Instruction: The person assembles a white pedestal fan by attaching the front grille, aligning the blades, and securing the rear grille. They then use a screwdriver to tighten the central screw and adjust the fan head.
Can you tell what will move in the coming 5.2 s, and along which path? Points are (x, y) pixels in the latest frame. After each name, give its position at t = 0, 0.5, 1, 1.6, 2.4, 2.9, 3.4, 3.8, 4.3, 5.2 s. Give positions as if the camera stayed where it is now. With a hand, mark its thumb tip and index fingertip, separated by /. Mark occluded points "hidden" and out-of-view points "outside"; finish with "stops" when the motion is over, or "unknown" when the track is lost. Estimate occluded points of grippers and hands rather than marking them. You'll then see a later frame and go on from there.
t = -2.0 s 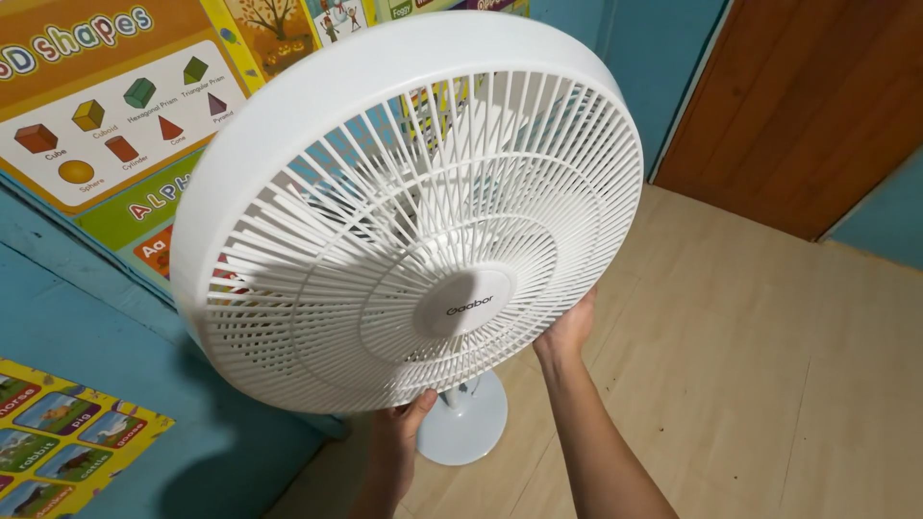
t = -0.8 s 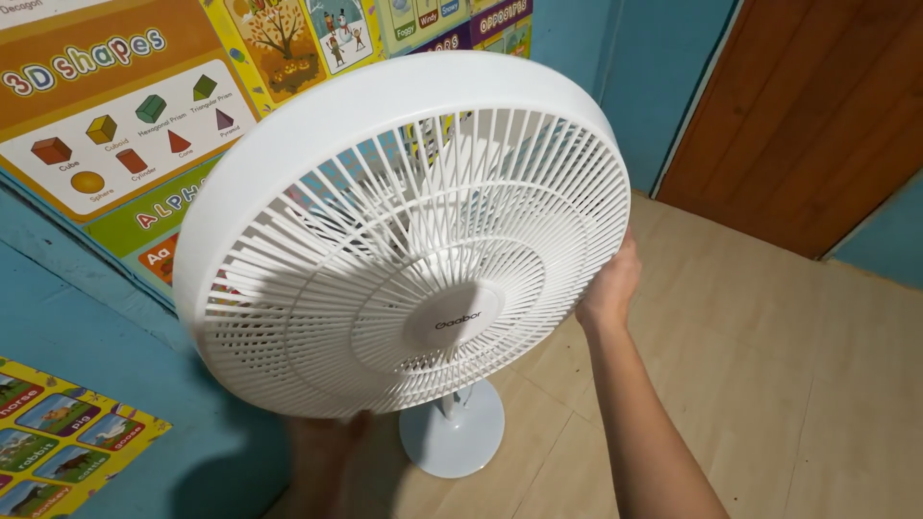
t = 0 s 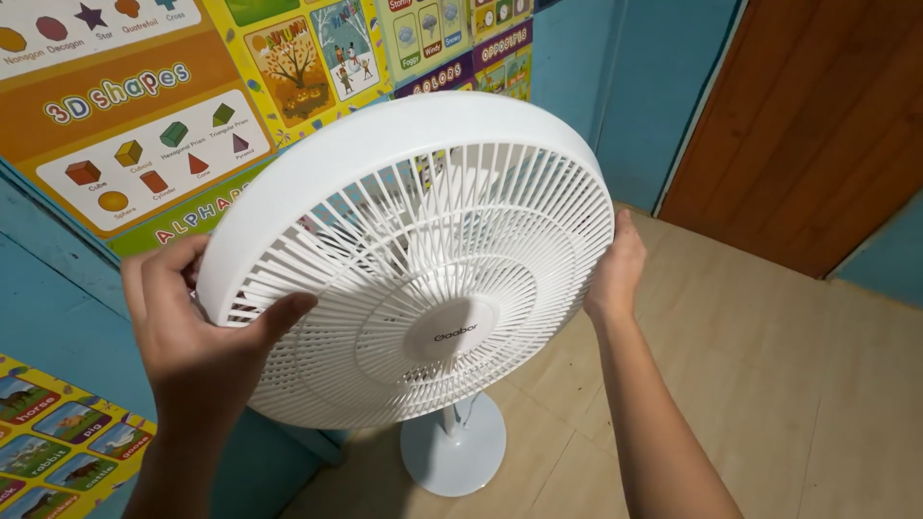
white round front fan grille: (430, 285) (434, 291) (436, 289) (431, 300) (530, 422) outside (882, 450) (748, 434) (737, 381) (755, 335)
left hand: (315, 302)/(205, 243) (317, 305)/(214, 257) (321, 305)/(218, 250) (292, 300)/(169, 233) (433, 425)/(356, 357) (442, 342)/(497, 363) (491, 313)/(548, 322) (441, 321)/(495, 307) (381, 340)/(451, 269) (318, 316)/(367, 245)
right hand: (627, 217)/(596, 220) (618, 222)/(592, 223) (639, 183)/(611, 214) (652, 178)/(618, 192) (710, 124)/(679, 177) unknown

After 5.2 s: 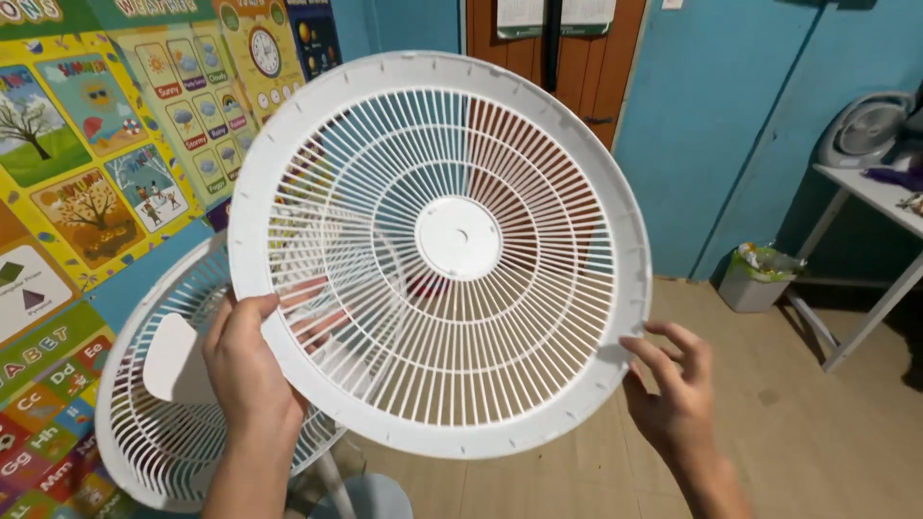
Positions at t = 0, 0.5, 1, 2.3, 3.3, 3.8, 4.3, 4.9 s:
white round front fan grille: (453, 245) (519, 303) (536, 377) (303, 232) (302, 222) (275, 251) (315, 220) (351, 249)
left hand: (268, 298)/(281, 263) (322, 349)/(348, 333) (315, 390)/(326, 393) (286, 224)/(298, 179) (295, 228)/(303, 183) (283, 218)/(273, 170) (318, 257)/(270, 179) (321, 242)/(274, 175)

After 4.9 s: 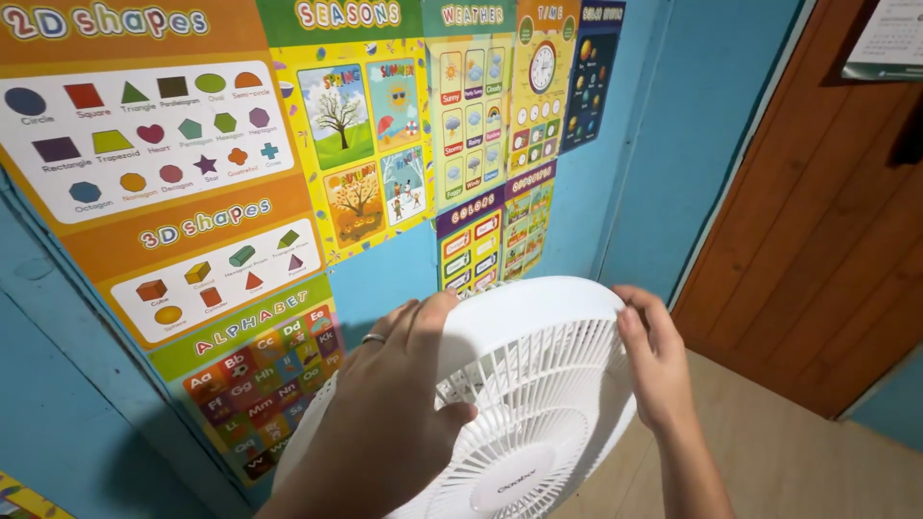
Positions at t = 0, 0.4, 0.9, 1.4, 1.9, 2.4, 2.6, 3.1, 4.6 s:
white round front fan grille: (512, 411) (509, 412) (511, 425) (509, 426) (508, 426) (506, 429) (508, 430) (661, 475) (506, 412)
left hand: (472, 409)/(446, 299) (476, 412)/(453, 295) (479, 422)/(473, 320) (445, 458)/(384, 351) (446, 455)/(386, 345) (452, 448)/(388, 339) (450, 448)/(390, 340) (473, 464)/(431, 368) (411, 432)/(374, 352)
right hand: (622, 312)/(613, 292) (632, 358)/(630, 327) (648, 375)/(640, 352) (662, 375)/(645, 356) (660, 381)/(641, 363) (660, 377)/(640, 360) (655, 380)/(638, 362) (736, 461)/(693, 403) (659, 375)/(641, 361)

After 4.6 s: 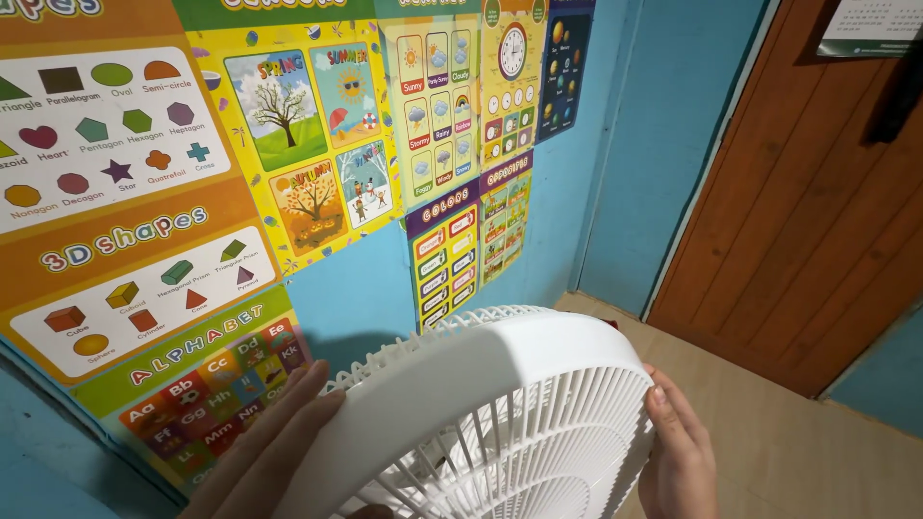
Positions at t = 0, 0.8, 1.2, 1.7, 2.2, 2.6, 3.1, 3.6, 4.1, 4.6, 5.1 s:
white round front fan grille: (490, 447) (495, 433) (493, 429) (493, 429) (490, 434) (487, 440) (479, 474) (481, 492) (477, 515) outside outside
left hand: (375, 491)/(326, 398) (345, 464)/(333, 406) (356, 461)/(336, 402) (338, 459)/(339, 411) (343, 467)/(335, 417) (386, 491)/(333, 402) (391, 501)/(342, 401) (390, 492)/(286, 453) (396, 470)/(295, 438) (393, 482)/(282, 450) (380, 508)/(266, 490)
right hand: (658, 389)/(638, 371) (650, 383)/(631, 363) (646, 379)/(628, 361) (643, 377)/(621, 358) (638, 380)/(617, 358) (636, 370)/(616, 337) (575, 287)/(576, 312) (590, 283)/(589, 301) (552, 304)/(557, 302) (423, 344)/(440, 338) (430, 326)/(441, 319)

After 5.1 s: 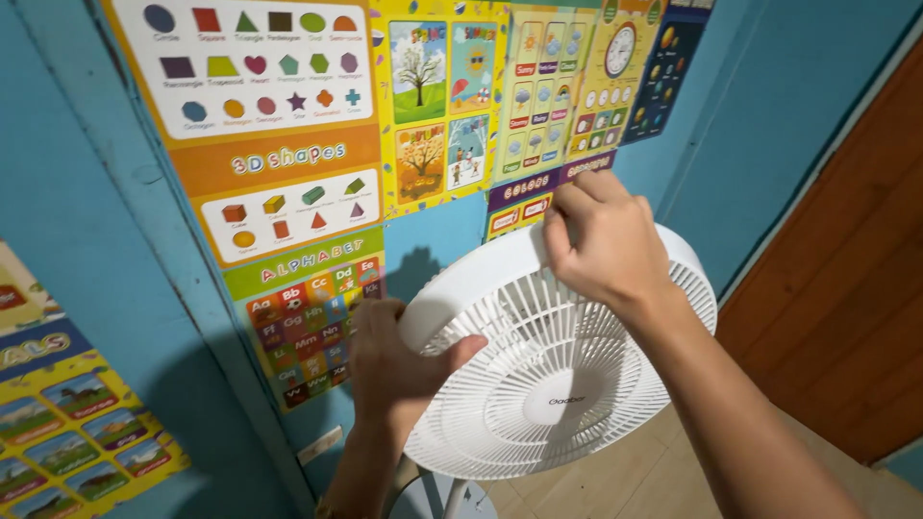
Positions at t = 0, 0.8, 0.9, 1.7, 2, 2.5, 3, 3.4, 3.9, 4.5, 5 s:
white round front fan grille: (548, 366) (539, 368) (537, 368) (529, 374) (531, 375) (535, 364) (538, 370) (544, 368) (538, 372) (541, 371) (529, 376)
left hand: (482, 345)/(407, 314) (470, 338)/(396, 309) (460, 346)/(388, 322) (451, 346)/(380, 334) (447, 345)/(381, 336) (440, 344)/(379, 331) (558, 301)/(484, 224) (573, 299)/(501, 219) (604, 314)/(552, 219) (636, 309)/(598, 214) (662, 331)/(654, 244)
right hand: (552, 213)/(558, 214) (454, 241)/(472, 243) (456, 240)/(473, 242) (405, 279)/(429, 267) (415, 273)/(439, 264) (561, 207)/(576, 206) (555, 210)/(569, 211) (622, 214)/(624, 218) (652, 227)/(648, 234) (686, 258)/(672, 275) (678, 266)/(663, 281)

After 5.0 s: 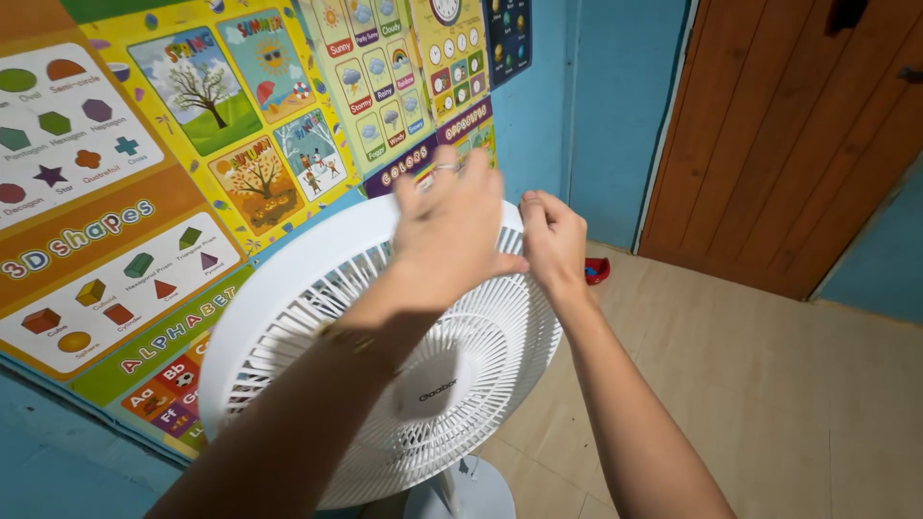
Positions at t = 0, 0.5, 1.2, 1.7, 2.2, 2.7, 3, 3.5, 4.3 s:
white round front fan grille: (418, 363) (424, 363) (421, 359) (397, 348) (387, 345) (370, 344) (377, 350) (414, 367) (438, 354)
left hand: (518, 276)/(485, 192) (533, 276)/(497, 203) (537, 276)/(494, 206) (541, 305)/(526, 212) (544, 303)/(521, 232) (554, 320)/(562, 281) (566, 331)/(573, 312) (510, 496)/(498, 494) (482, 469)/(457, 444)
right hand: (532, 200)/(527, 219) (563, 228)/(545, 244) (572, 262)/(552, 276) (572, 277)/(554, 286) (557, 335)/(533, 319) (558, 343)/(538, 335) (557, 346)/(548, 338) (547, 380)/(528, 366) (530, 395)/(508, 382)

